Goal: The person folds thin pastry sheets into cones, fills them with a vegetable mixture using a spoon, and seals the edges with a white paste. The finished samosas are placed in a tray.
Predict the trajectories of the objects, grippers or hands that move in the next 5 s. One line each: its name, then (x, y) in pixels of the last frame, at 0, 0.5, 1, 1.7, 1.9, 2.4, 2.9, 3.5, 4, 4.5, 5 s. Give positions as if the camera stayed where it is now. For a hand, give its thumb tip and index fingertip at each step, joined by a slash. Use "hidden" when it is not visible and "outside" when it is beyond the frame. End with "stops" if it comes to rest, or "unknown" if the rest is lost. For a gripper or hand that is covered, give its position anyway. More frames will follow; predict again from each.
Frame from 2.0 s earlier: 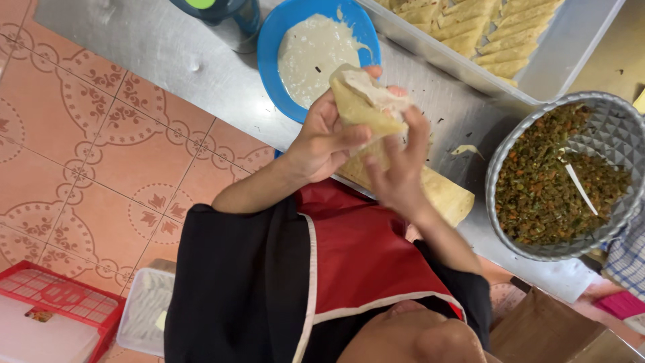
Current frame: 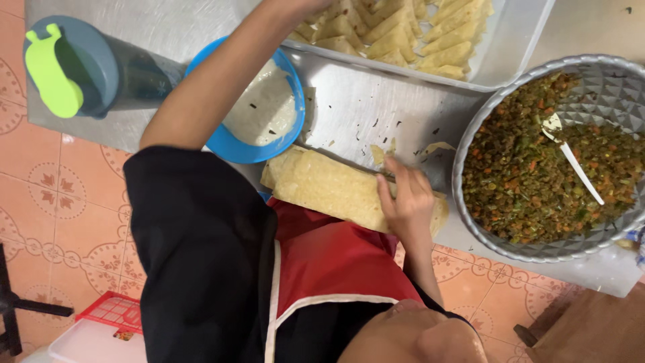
thin pastry sheet: (338, 189) (338, 189) (338, 189) (351, 235) (337, 215) (335, 203) (337, 198) (423, 249) (500, 288) (342, 192) (360, 164)
right hand: (382, 174)/(391, 158) (380, 176)/(387, 159) (371, 194)/(373, 188) (382, 225)/(380, 223) (367, 203)/(377, 195) (344, 204)/(364, 184) (347, 207)/(365, 188) (498, 237)/(513, 235) (484, 237)/(507, 235) (365, 184)/(391, 163) (390, 158)/(428, 135)

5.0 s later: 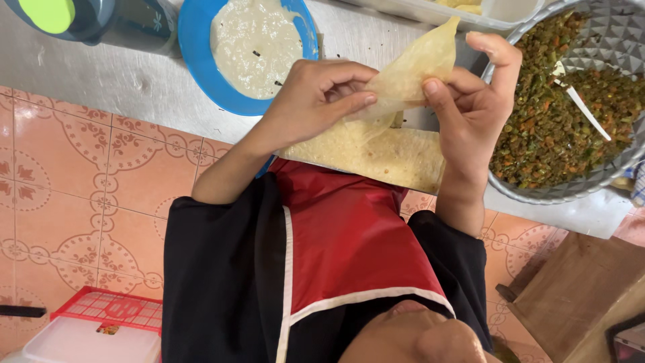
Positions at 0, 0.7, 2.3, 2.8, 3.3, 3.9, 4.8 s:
thin pastry sheet: (408, 79) (399, 132) (384, 110) (387, 102) (481, 72) (514, 67) (578, 88)
white spoon: (579, 101) (579, 101) (582, 73) (590, 87) (611, 112) (575, 106) outside
left hand: (376, 97)/(386, 74) (388, 145)/(394, 133) (393, 139)/(411, 110) (393, 128)/(412, 95) (464, 106)/(483, 78) (493, 98)/(506, 69) (548, 138)/(586, 83)
right hand: (430, 83)/(477, 49) (399, 117)/(413, 88) (631, 103)/(628, 96) (614, 93)/(616, 91) (628, 114)/(639, 114) (593, 108)/(602, 102) outside

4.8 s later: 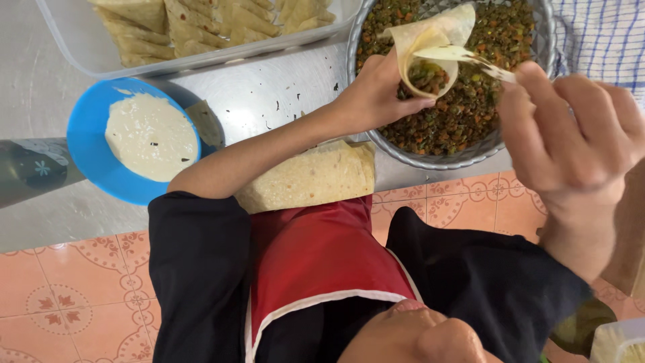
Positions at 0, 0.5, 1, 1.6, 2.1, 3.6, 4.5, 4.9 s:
thin pastry sheet: (428, 52) (418, 65) (416, 83) (378, 95) (331, 121) (301, 118) (304, 115) (289, 168)
white spoon: (479, 64) (448, 65) (433, 63) (448, 58) stops
left hand: (433, 104)/(432, 45) (428, 108)/(428, 66) (418, 114)/(423, 94) (385, 132)/(388, 98) (317, 125)/(310, 99) (305, 167)/(307, 140) (293, 142)/(298, 129) (273, 178)/(263, 172)
right hand: (511, 70)/(513, 80) (479, 86)/(480, 87) (463, 93)/(464, 93) (393, 137)/(404, 94) (354, 139)/(356, 103) (335, 126)/(340, 73) (321, 136)/(352, 91) (312, 156)/(321, 103)

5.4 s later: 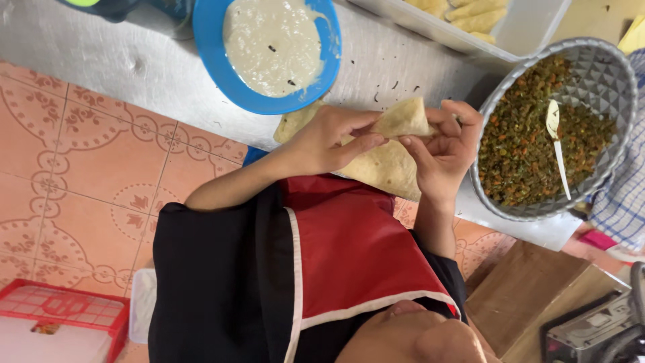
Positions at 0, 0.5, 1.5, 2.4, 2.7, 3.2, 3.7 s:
thin pastry sheet: (403, 121) (299, 103) (301, 94) (350, 104) (354, 99) (362, 94) (379, 147)
left hand: (383, 142)/(373, 135) (304, 127)/(300, 87) (309, 123)/(303, 58) (360, 134)/(364, 62) (355, 127)/(360, 58) (355, 112)/(362, 64) (364, 149)/(379, 126)
right hand: (403, 136)/(446, 106) (338, 63)/(336, 33) (325, 57)/(293, 63) (400, 136)/(361, 90) (426, 156)/(378, 135) (381, 114)/(407, 97) (393, 122)/(424, 114)

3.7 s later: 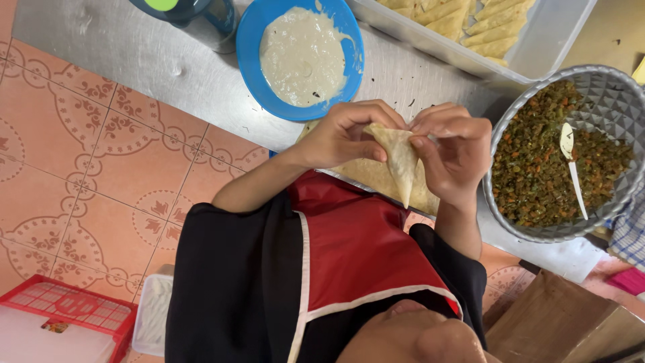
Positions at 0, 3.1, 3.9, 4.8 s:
thin pastry sheet: (371, 173) (376, 167) (430, 117) (426, 172)
right hand: (412, 135)/(443, 129) (454, 176)/(466, 166) (468, 114)/(518, 97) (426, 180)/(473, 133)

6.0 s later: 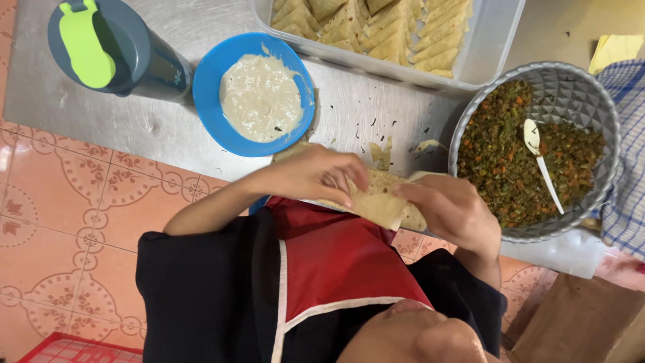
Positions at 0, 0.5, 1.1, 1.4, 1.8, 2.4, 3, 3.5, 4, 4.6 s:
thin pastry sheet: (378, 200) (376, 157) (374, 138) (387, 140) (409, 126) (465, 135) (522, 128) (511, 118) (524, 135) (538, 136)
white spoon: (540, 162) (540, 162) (605, 143) (603, 147) (600, 153) (590, 173) (588, 172) (571, 166) (635, 160) (644, 170)
left hand: (347, 212)/(364, 191) (361, 205)/(386, 153) (377, 177)/(386, 132) (388, 177)/(402, 128) (405, 165)/(423, 120) (450, 165)/(462, 143) (497, 146)/(503, 130) (488, 140)/(497, 120) (501, 144)/(508, 125) (516, 172)/(549, 124)
right hand: (413, 195)/(402, 187) (558, 152)/(586, 131) (594, 161)/(600, 143) unknown

